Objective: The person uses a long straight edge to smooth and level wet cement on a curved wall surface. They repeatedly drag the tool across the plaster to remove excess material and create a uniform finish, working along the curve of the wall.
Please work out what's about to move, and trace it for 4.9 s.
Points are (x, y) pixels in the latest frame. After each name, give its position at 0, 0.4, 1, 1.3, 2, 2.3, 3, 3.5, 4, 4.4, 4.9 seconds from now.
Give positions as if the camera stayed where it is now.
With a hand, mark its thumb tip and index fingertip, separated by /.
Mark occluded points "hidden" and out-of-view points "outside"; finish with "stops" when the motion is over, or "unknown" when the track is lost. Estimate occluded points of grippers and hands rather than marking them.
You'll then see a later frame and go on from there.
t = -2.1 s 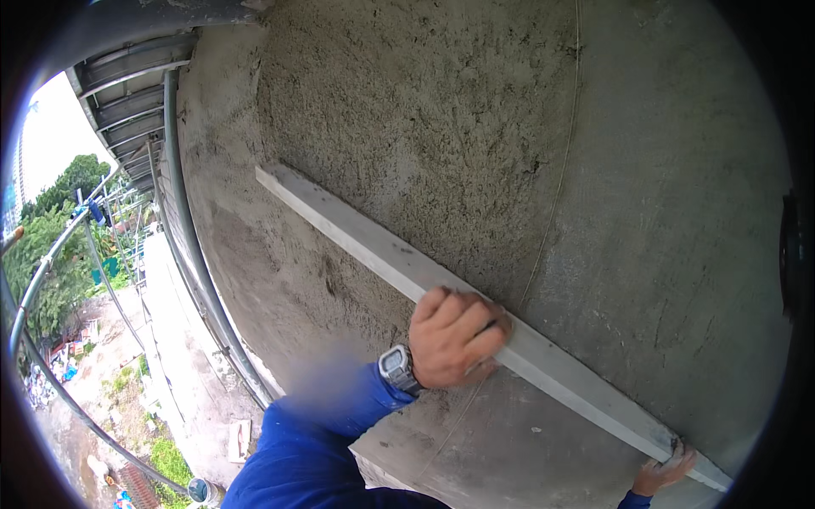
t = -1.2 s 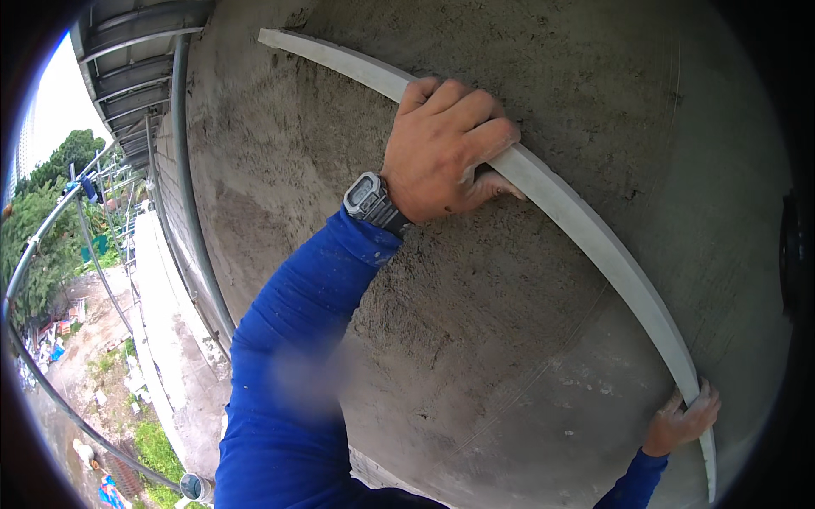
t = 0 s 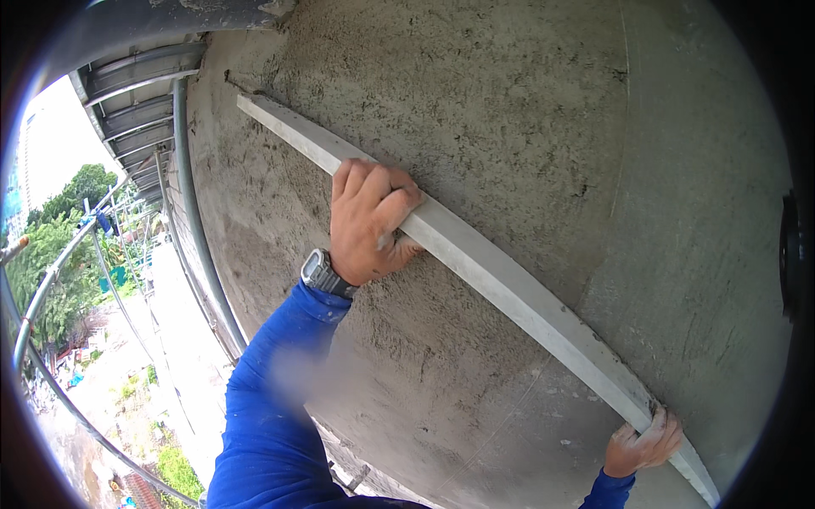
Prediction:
long aluminum straight edge: (490, 271) (549, 385) (557, 256) (501, 228) (525, 243) (569, 257) (590, 286) (491, 202) (371, 149) (388, 159) (448, 226)
left hand: (437, 239)/(416, 198) (522, 392)/(548, 375) (503, 250)/(486, 202) (424, 208)/(393, 164) (267, 158)/(258, 125) (400, 201)/(400, 153) (571, 301)/(604, 273) (406, 190)/(409, 155) (264, 137)/(255, 121) (268, 138)/(259, 123) (336, 192)/(341, 163)
right hand: (651, 411)/(665, 406) (656, 468)/(673, 456) (715, 381)/(736, 363) (692, 352)/(714, 336) (481, 223)/(492, 215) (447, 220)/(456, 178) (736, 405)/(757, 393) (715, 342)/(746, 325) (509, 200)/(543, 171) (525, 216)/(540, 180) (660, 359)/(696, 338)

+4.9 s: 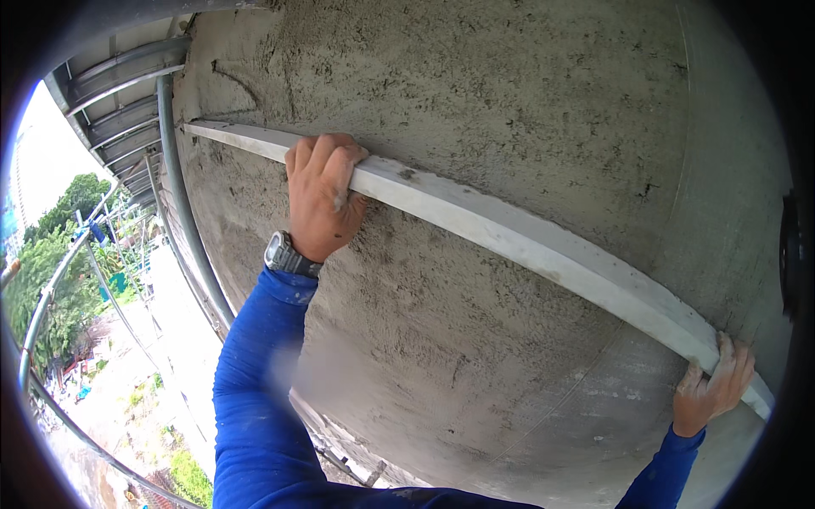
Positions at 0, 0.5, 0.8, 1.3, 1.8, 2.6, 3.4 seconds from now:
long aluminum straight edge: (497, 225) (563, 279) (536, 190) (471, 107) (484, 223) (530, 175) (460, 266)
left hand: (356, 187)/(362, 153) (533, 296)/(559, 273) (368, 150)/(370, 113) (268, 114)/(256, 98) (348, 189)/(337, 165) (428, 162)/(426, 126) (337, 228)/(325, 207)
right hand: (698, 356)/(728, 334) (722, 404)/(740, 390) (708, 319)/(735, 300) (568, 151)/(590, 106) (695, 326)/(728, 298) (745, 318)/(765, 298) (679, 344)/(696, 319)

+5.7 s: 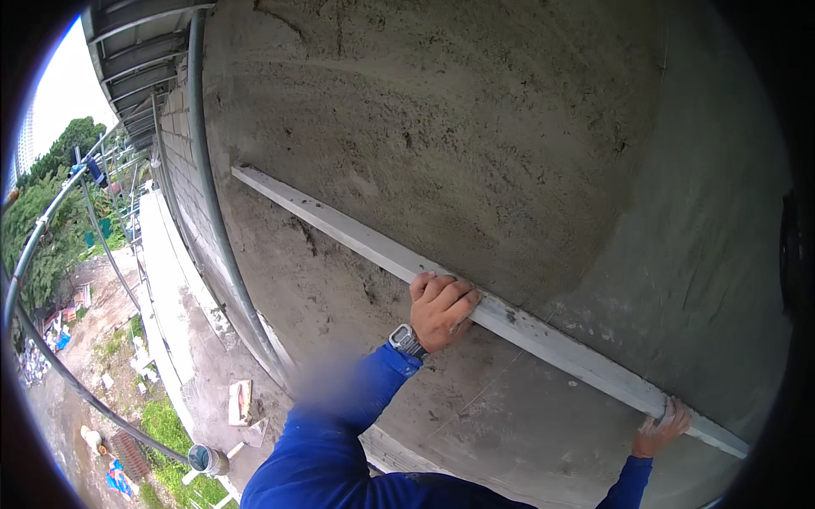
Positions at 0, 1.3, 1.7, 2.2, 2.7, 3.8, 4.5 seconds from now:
long aluminum straight edge: (509, 322) (407, 206) (444, 295) (478, 220) (448, 126) (501, 296) (488, 195)
left hand: (459, 305)/(470, 287) (293, 172)/(292, 155) (345, 264)/(344, 243) (409, 212)/(412, 181) (287, 113)/(284, 95) (451, 292)/(462, 264) (441, 192)/(449, 158)
right hand: (656, 408)/(672, 396) (525, 263)/(524, 238) (590, 365)/(592, 344) (670, 360)/(686, 345) (523, 161)/(525, 132) (654, 405)/(670, 392) (661, 360)/(682, 349)

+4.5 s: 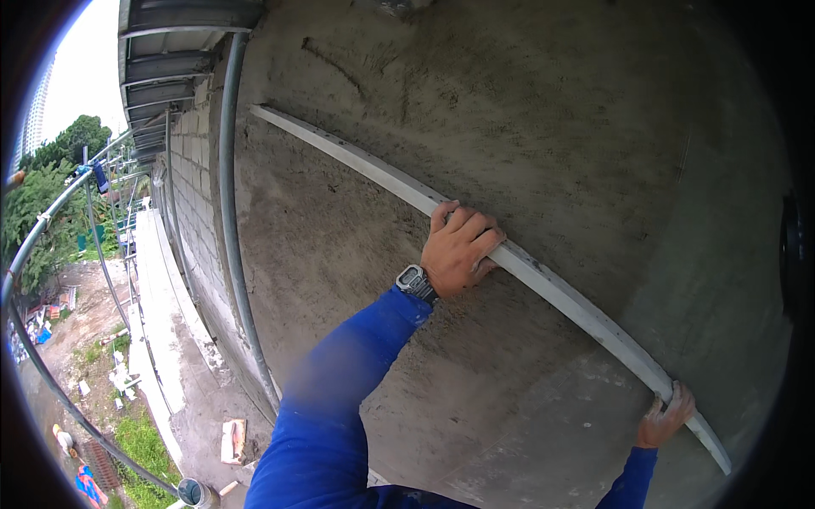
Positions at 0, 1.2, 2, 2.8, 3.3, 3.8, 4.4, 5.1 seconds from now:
long aluminum straight edge: (522, 266) (488, 324) (569, 361) (638, 290) (620, 248) (582, 309) (560, 329) (567, 287)
left hand: (486, 264)/(501, 237) (441, 314)/(452, 292) (549, 355)/(575, 340) (650, 332)/(667, 323) (626, 275)/(650, 253) (595, 342)/(615, 328) (574, 347)/(594, 335) (562, 322)/(588, 307)
right hand: (661, 394)/(679, 382) (627, 416)/(641, 402) (645, 474)/(662, 461) (635, 478)/(653, 468) (610, 445)/(631, 433) (586, 467)/(604, 454) (578, 470)/(596, 455) (583, 457)/(600, 442)

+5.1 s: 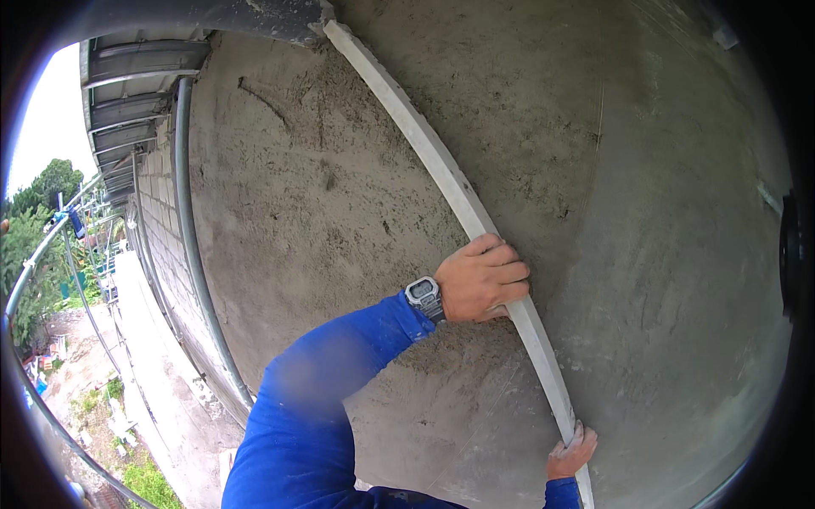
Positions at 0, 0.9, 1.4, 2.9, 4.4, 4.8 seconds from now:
long aluminum straight edge: (507, 280) (490, 316) (545, 197) (301, 102) (380, 226) (419, 250)
left hand: (495, 314)/(518, 295) (454, 319)/(469, 283) (526, 204)/(521, 163) (327, 489)/(324, 490) (289, 460)/(284, 462) (306, 451)/(304, 452)
right hand: (563, 447)/(578, 429) (614, 439)/(632, 425) (693, 360)/(710, 352) (392, 131)/(411, 112) (498, 349)/(504, 336) (544, 391)/(554, 371)

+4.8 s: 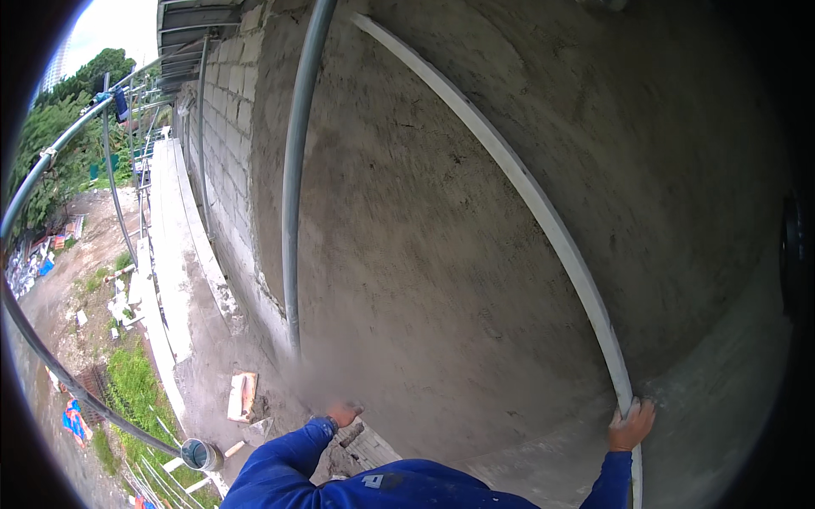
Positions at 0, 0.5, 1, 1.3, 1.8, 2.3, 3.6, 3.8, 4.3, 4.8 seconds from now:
long aluminum straight edge: (560, 239) (550, 295) (501, 366) (481, 397) (475, 412) (461, 435) (497, 440) (482, 429) (446, 386) (439, 385)
left hand: (362, 408)/(355, 406) (513, 386)/(503, 382) (557, 428)/(537, 423) (526, 437)/(515, 434) (515, 452)/(508, 450) (480, 455)/(475, 453) (370, 457)/(368, 459) (301, 476)/(301, 477) (258, 456)/(260, 458) (217, 477)/(214, 474)
right hand: (621, 410)/(638, 398) (604, 444)/(618, 433) (554, 455)/(562, 449) (534, 468)/(542, 461) (532, 491)/(543, 477) outside (537, 452)/(529, 450) (530, 442)/(522, 440) (489, 396)/(484, 398) (473, 392)/(470, 394)

